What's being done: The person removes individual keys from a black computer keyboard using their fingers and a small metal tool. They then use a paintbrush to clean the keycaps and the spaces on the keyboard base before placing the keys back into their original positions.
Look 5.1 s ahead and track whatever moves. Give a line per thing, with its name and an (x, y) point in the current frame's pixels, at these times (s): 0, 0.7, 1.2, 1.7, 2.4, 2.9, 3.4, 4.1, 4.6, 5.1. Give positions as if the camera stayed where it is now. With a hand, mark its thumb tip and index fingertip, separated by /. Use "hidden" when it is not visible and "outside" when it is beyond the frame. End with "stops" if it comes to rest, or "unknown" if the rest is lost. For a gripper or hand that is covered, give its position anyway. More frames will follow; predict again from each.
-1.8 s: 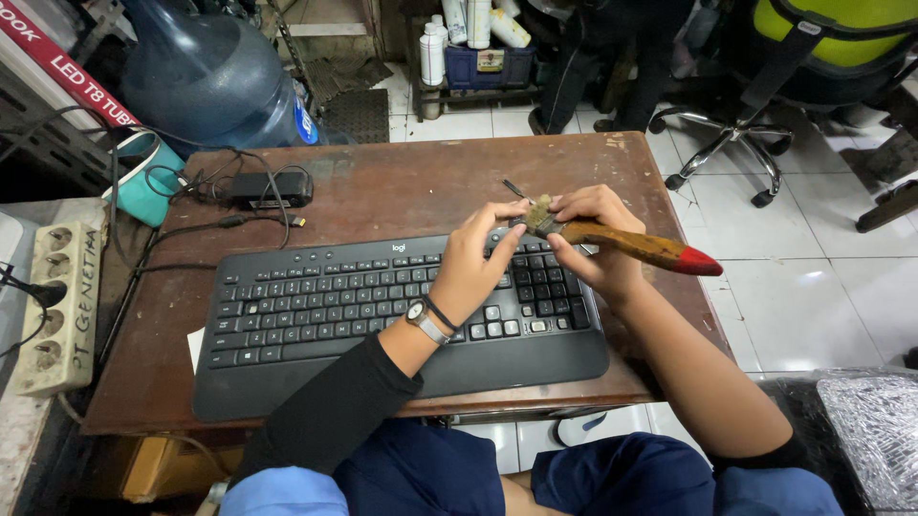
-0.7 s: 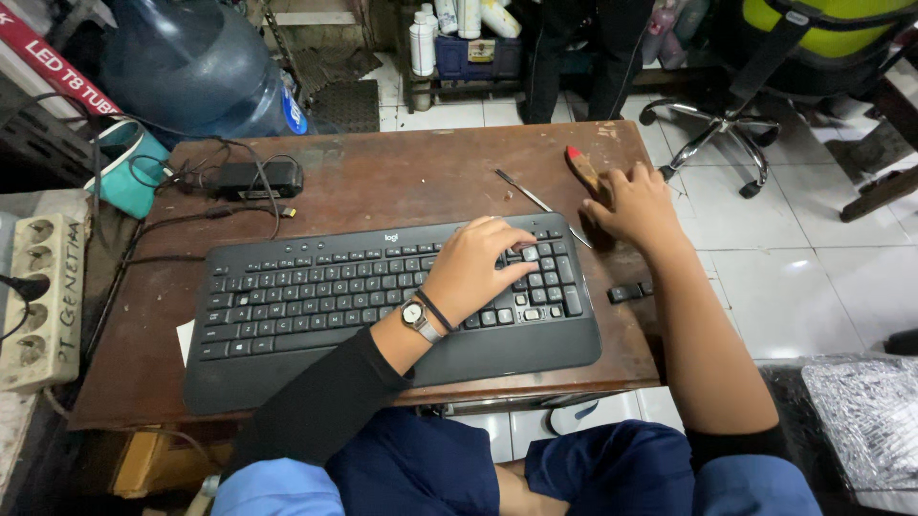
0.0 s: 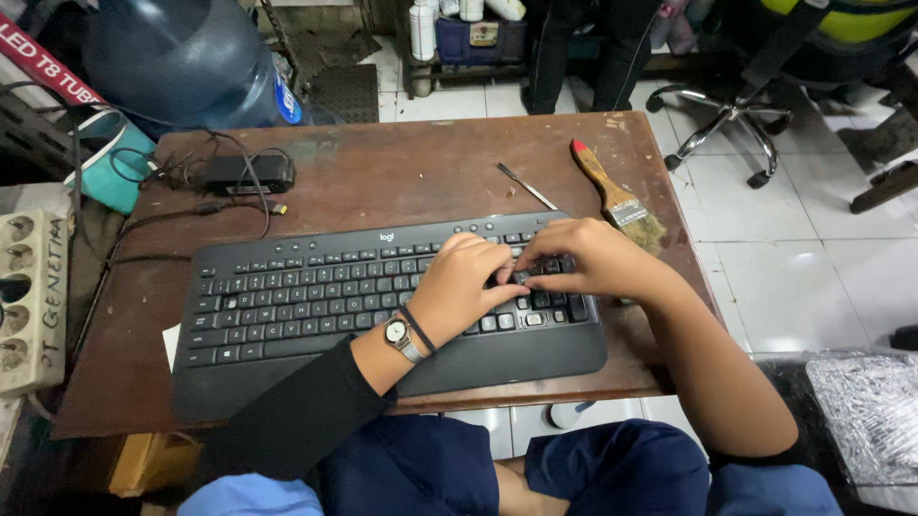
small black keycap: (519, 277) (524, 297) (524, 302) (523, 300) (523, 301) (524, 301) (524, 302) hidden hidden hidden
left hand: (523, 295)/(500, 280) (514, 294)/(505, 285) (517, 278)/(505, 279) (506, 261)/(498, 271) (513, 280)/(505, 280) (512, 289)/(504, 286) (511, 290)/(505, 289) (514, 308)/(506, 303) (515, 302)/(508, 298) (513, 275)/(504, 279)
right hand: (524, 288)/(525, 271) (532, 308)/(534, 289) (538, 311)/(540, 292) (529, 308)/(533, 294) (529, 308)/(535, 295) (527, 309)/(534, 294) (533, 309)/(539, 294) (531, 307)/(535, 305) (529, 306)/(530, 301) (504, 350)/(519, 309)

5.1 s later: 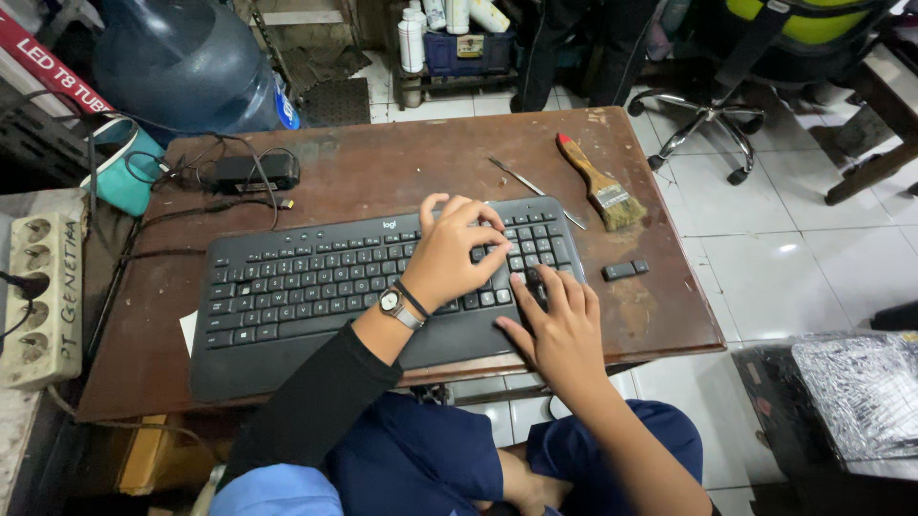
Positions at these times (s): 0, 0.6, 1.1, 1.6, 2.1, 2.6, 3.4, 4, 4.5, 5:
wooden paintbrush with red tip: (598, 181) (598, 181) (598, 181) (598, 181) (598, 181) (592, 176) (612, 153) (612, 183) (616, 188) (665, 155)
small black keycap: (640, 267) (640, 267) (640, 269) (579, 227) (514, 182) (526, 192) (506, 210) (493, 217) (495, 222) (521, 201)
left hand: (508, 248)/(499, 253) (499, 247)/(492, 249) (501, 249)/(491, 252) (535, 240)/(535, 216) (518, 185)/(513, 160) (536, 205)/(535, 179) (524, 214)/(521, 197) (508, 215)/(522, 185) (519, 217)/(528, 185) (528, 209)/(536, 175)
right hand: (501, 319)/(514, 281) (650, 265)/(646, 244) (634, 289)/(624, 246) (616, 257)/(613, 229) (519, 186)/(513, 174) (592, 199)/(607, 181) (559, 182)/(585, 155) (542, 214)/(582, 179) (551, 218)/(587, 184) (601, 162)/(636, 149)

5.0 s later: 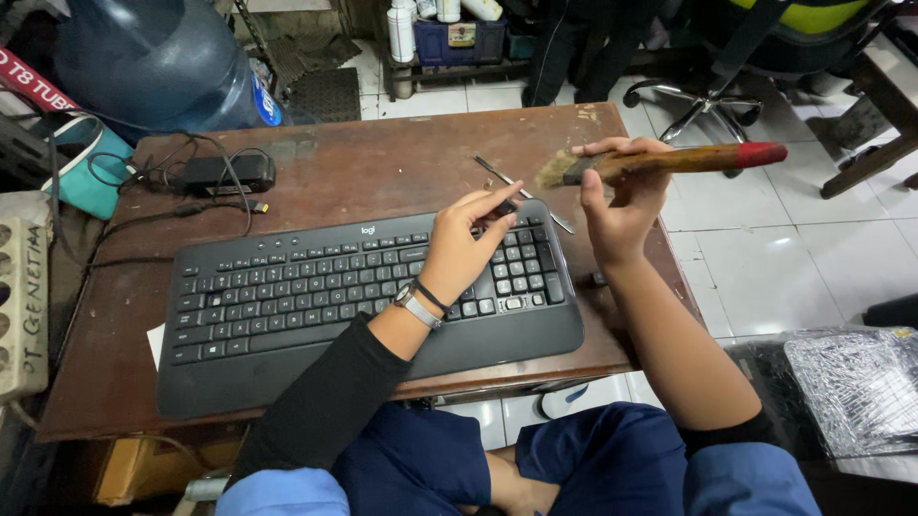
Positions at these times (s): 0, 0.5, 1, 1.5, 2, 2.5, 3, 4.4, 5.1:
wooden paintbrush with red tip: (653, 163) (605, 180) (591, 202) (575, 202) (578, 206) (615, 125) (570, 182) (520, 204) (520, 204)
small black keycap: (503, 208) (493, 212) (475, 222) (486, 219) (498, 216) (510, 213) (531, 254) (536, 296) hidden
left hand: (510, 217)/(518, 182) (505, 219)/(511, 195) (509, 211)/(508, 187) (504, 226)/(511, 180) (497, 223)/(495, 153) (523, 227)/(518, 195) (531, 265)/(536, 245) (525, 298)/(520, 292) (531, 305)/(518, 302)
right hand: (585, 171)/(622, 156) (544, 180)/(584, 167) (519, 230)/(560, 194) (511, 225)/(552, 193) (511, 220)/(553, 198) (602, 148)/(620, 109) (572, 188)/(572, 165) (544, 307)/(542, 284) (544, 303)/(549, 314)

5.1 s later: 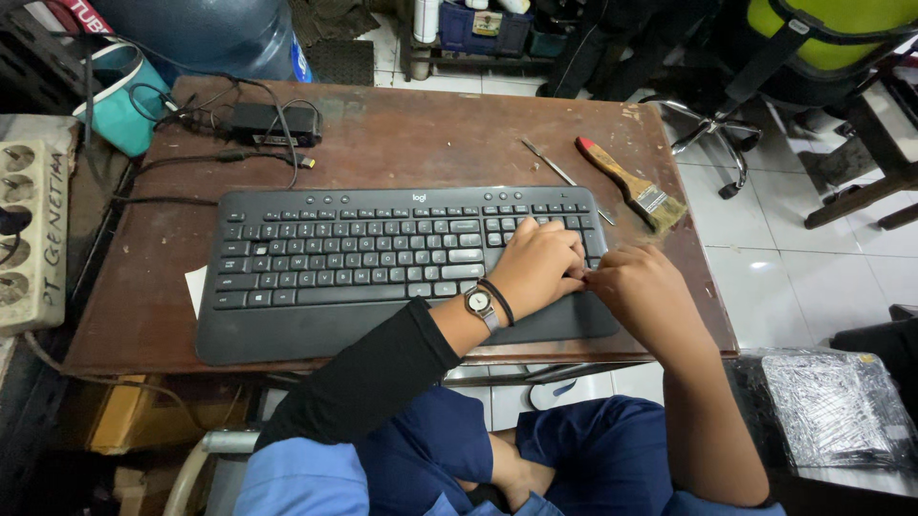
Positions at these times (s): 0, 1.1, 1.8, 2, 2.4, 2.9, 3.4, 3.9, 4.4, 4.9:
wooden paintbrush with red tip: (633, 186) (633, 186) (633, 186) (641, 170) (694, 110) (728, 137) (749, 141) (720, 144) (755, 143) (719, 168)
wide black keycap: hidden (642, 262) (584, 173) (554, 160) (563, 167) (563, 174) (565, 172) (564, 167) (569, 166) (545, 167)
left hand: (581, 288)/(569, 283) (599, 248)/(597, 245) (586, 186)/(585, 154) (570, 182)/(559, 139) (577, 189)/(566, 142) (571, 198)/(572, 150) (587, 195)/(580, 144) (581, 192)/(570, 145) (577, 190)/(574, 141) (560, 173)/(557, 155)
right hand: (593, 287)/(596, 299) (648, 273)/(645, 256) (589, 189)/(584, 152) (621, 187)/(649, 150) (642, 145)/(672, 127) (660, 163)/(688, 147) (660, 155)/(679, 144) (642, 150)/(655, 142) (667, 153)/(677, 146) (615, 190)/(626, 173)

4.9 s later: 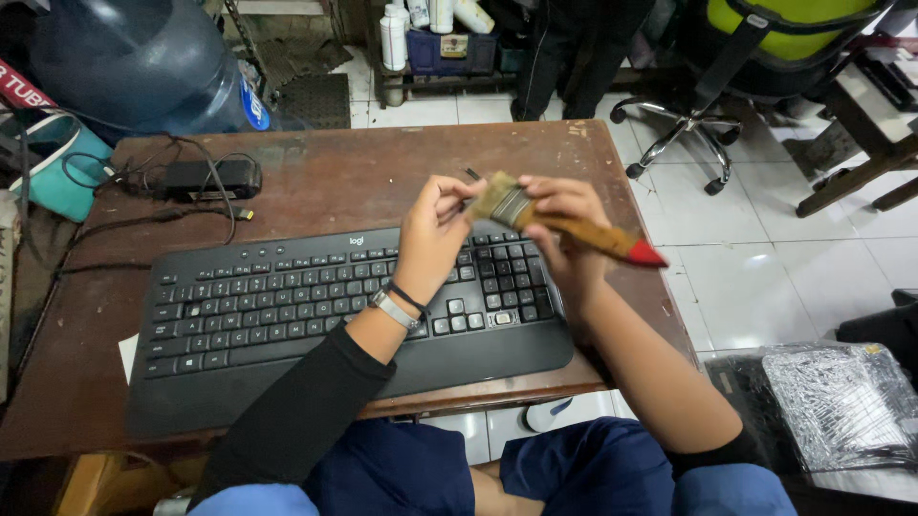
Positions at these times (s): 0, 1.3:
left hand: (481, 208)/(476, 190) (469, 197)/(471, 171)

